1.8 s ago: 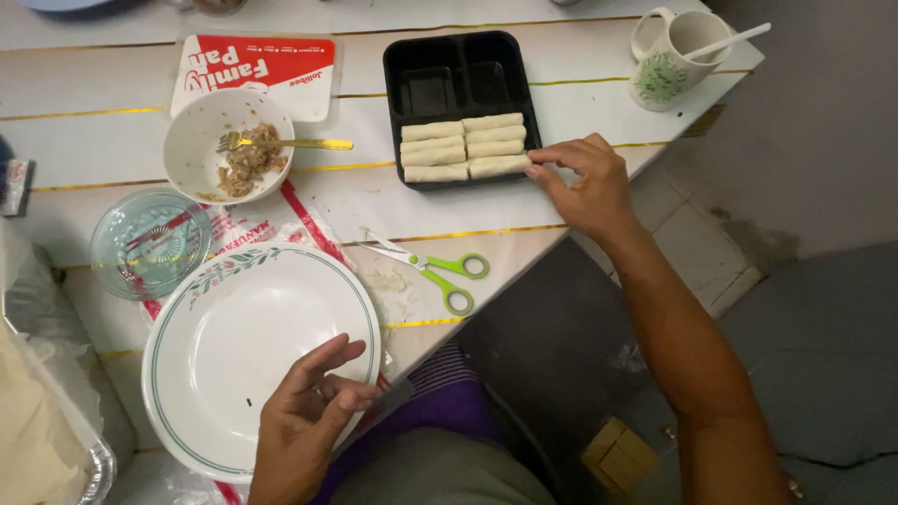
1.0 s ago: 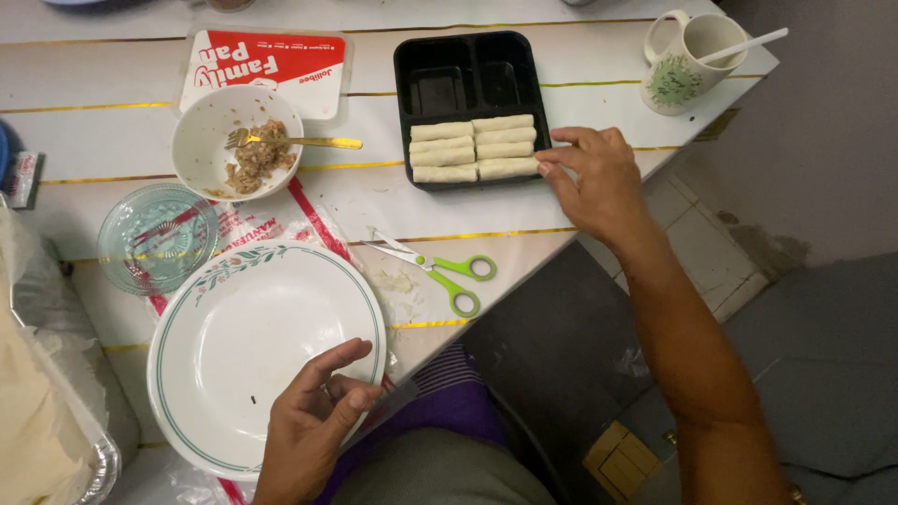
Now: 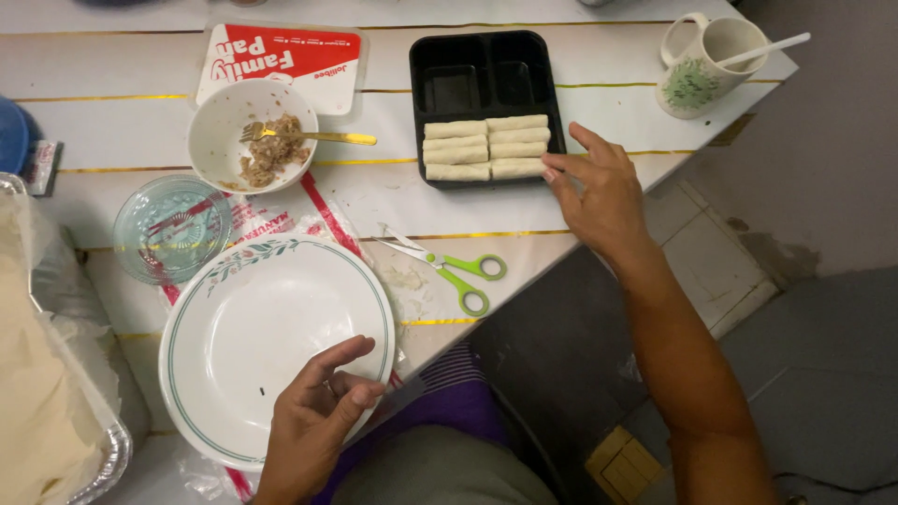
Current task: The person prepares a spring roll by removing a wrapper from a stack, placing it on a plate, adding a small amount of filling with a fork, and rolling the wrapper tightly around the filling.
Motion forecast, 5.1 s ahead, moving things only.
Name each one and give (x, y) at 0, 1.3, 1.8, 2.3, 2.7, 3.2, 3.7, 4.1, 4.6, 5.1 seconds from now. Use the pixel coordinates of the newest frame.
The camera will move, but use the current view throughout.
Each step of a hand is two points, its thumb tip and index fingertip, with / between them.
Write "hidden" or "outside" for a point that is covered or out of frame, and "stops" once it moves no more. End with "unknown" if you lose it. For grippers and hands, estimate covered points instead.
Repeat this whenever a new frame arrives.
left hand: (373, 388)/(367, 343) (298, 457)/(291, 422) outside outside outside outside outside outside outside outside
right hand: (551, 174)/(545, 157) (422, 316)/(420, 294) (405, 318)/(411, 288) (363, 318)/(368, 289) (349, 311)/(355, 279) (360, 310)/(361, 279) (364, 308)/(371, 289) (353, 318)/(372, 312) (354, 309)/(359, 277) (354, 310)/(359, 278)

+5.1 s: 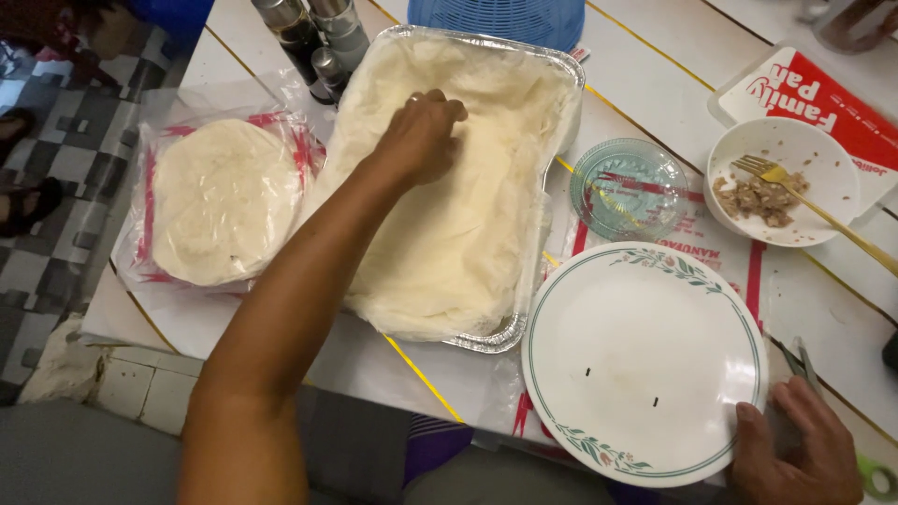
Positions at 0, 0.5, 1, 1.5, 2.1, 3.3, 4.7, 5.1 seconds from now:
thin translucent spring roll wrapper: hidden hidden hidden hidden hidden (387, 274) (414, 197) (438, 206)
left hand: (451, 142)/(461, 114) (462, 140)/(468, 148) (463, 192)/(471, 162) (443, 224)/(437, 218) (348, 238)/(347, 214) (342, 322)/(337, 298) (428, 186)/(420, 97) (439, 190)/(440, 143)
right hand: (744, 400)/(784, 383) (740, 402)/(780, 381) (735, 399)/(780, 381) (739, 397)/(783, 379) (747, 405)/(773, 389) (437, 281)/(434, 275) (459, 174)/(453, 177) (480, 193)/(470, 200)

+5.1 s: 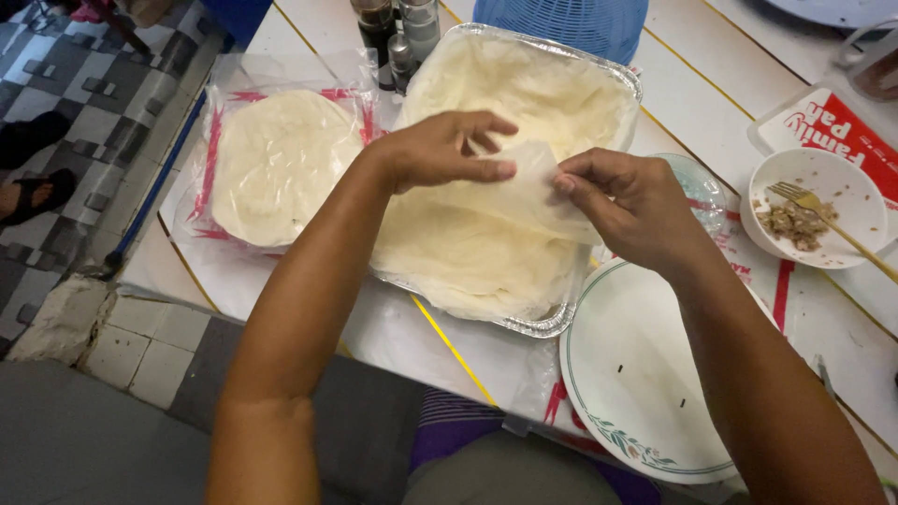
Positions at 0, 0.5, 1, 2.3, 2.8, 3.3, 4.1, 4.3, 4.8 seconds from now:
thin translucent spring roll wrapper: (512, 189) (525, 210) (568, 245) (606, 225) (587, 232) (577, 233) (490, 200) (469, 180) (333, 147)
thin translucent spring roll wrapper: hidden hidden hidden hidden hidden (609, 270) (600, 237) (589, 239) (585, 243)
left hand: (517, 174)/(511, 134) (525, 206)/(521, 193) (585, 218)/(575, 221) (632, 182)/(622, 193) (599, 163)/(588, 178) (602, 173)/(595, 182) (455, 131)/(453, 140) (427, 126)/(422, 140) (293, 95)/(288, 119)
right hand: (562, 178)/(549, 185) (581, 179)/(568, 177) (614, 266)/(628, 240) (593, 275)/(606, 243) (626, 266)/(633, 238) (604, 267)/(628, 225) (640, 236)/(650, 226) (638, 236)/(648, 226) (588, 199)/(596, 176)

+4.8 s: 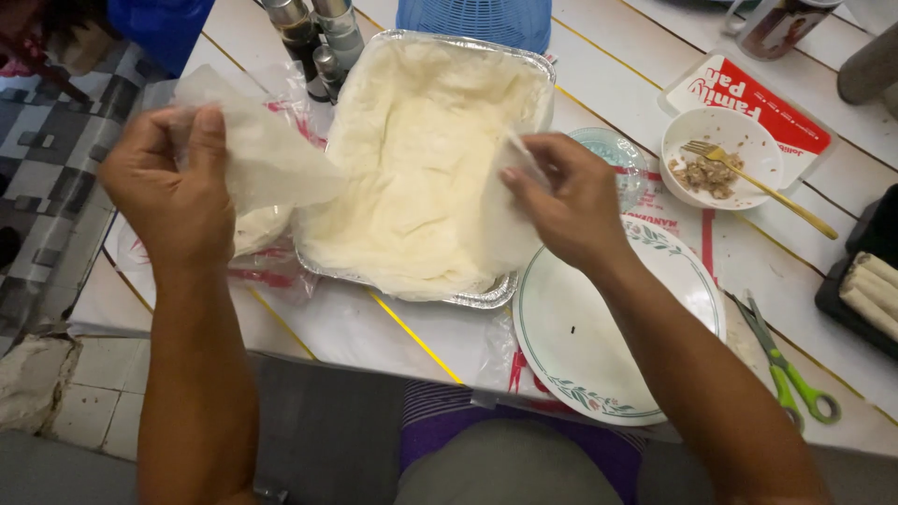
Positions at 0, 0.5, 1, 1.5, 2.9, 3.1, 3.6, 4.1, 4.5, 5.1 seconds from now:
thin translucent spring roll wrapper: (261, 151) (265, 179) (347, 221) (519, 243) (633, 323) stops
thin translucent spring roll wrapper: (508, 210) (451, 204) (456, 208) hidden hidden hidden hidden hidden hidden hidden
left hand: (213, 106)/(211, 129) (229, 145)/(229, 152) (341, 203)/(338, 200) (534, 223)/(524, 223) (602, 282)/(610, 246) (595, 274)/(600, 247) (572, 308)/(588, 279) (591, 334)/(591, 275) (610, 311)/(601, 256) (588, 277)/(592, 262)
right hand: (504, 170)/(509, 149) (483, 167)/(490, 148) (508, 196)/(521, 165) (588, 299)/(528, 321) (690, 307)/(673, 276) (680, 311)/(671, 274) (677, 301)/(666, 268) (682, 304)/(664, 275) (690, 311)/(675, 280) (686, 303)/(674, 275)

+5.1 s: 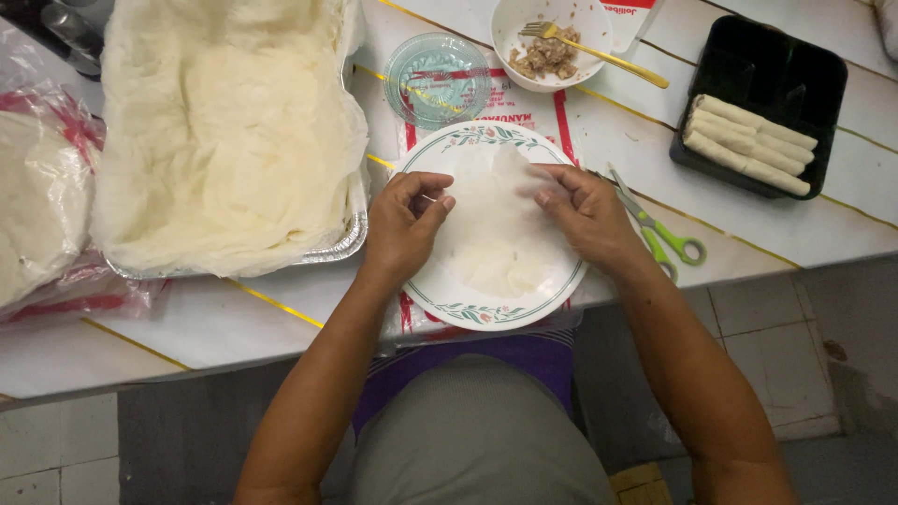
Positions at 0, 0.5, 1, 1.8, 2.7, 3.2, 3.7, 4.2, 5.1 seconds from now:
thin translucent spring roll wrapper: (501, 224) (500, 226) (504, 236) (519, 231) (477, 221) (477, 216) (480, 218) (490, 223) (500, 220)
left hand: (446, 198)/(446, 181) (446, 203)/(444, 174) (493, 212)/(499, 148) (498, 192)/(488, 181) (417, 267)/(420, 246) (426, 282)/(422, 265) (461, 305)/(436, 260) (491, 186)/(514, 144) (475, 173)/(482, 168)
right hand: (540, 195)/(525, 171) (530, 207)/(519, 170) (528, 222)/(513, 182) (546, 224)/(554, 190) (499, 175)/(489, 154) (518, 141)/(492, 132) (519, 183)/(508, 134) (514, 205)/(513, 145) (532, 188)/(542, 149)

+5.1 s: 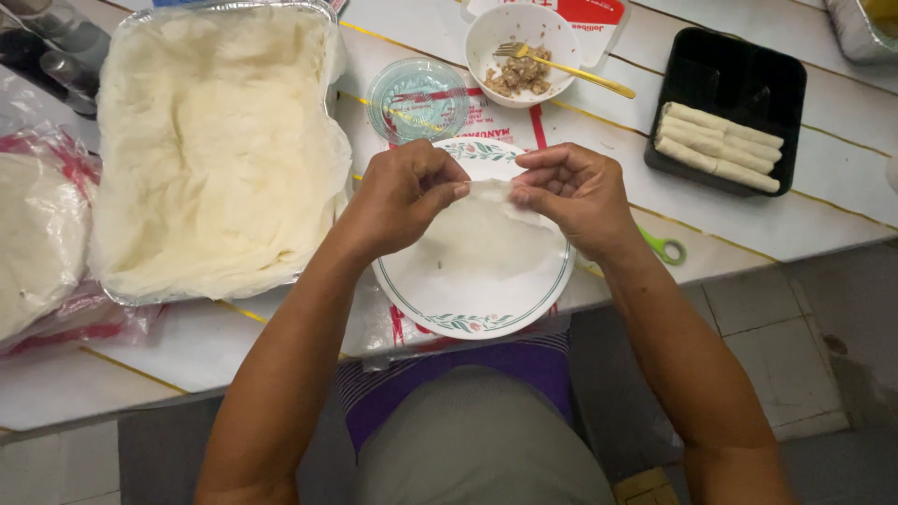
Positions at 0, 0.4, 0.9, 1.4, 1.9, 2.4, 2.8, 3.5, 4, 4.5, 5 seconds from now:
thin translucent spring roll wrapper: (484, 230) (487, 223) (493, 213) (494, 203) (498, 137) (478, 238) (471, 238) stops
left hand: (457, 186)/(464, 181) (459, 185)/(466, 183) (486, 180)/(488, 177) (482, 179)/(485, 169) (466, 142)/(474, 123) (454, 279)/(459, 278) (451, 320)/(446, 289) (467, 351)/(452, 298) (448, 348)/(432, 316) (469, 341)/(452, 296) (484, 345)/(468, 291)
right hand: (514, 199)/(521, 161) (501, 197)/(502, 174) (514, 173)/(505, 169) (507, 168)/(508, 162) (516, 138)/(519, 127) (507, 297)/(503, 274) (523, 263)/(515, 247) (511, 263)/(506, 246) (495, 256)/(491, 240) (538, 226)/(535, 211) (480, 269)/(478, 247)

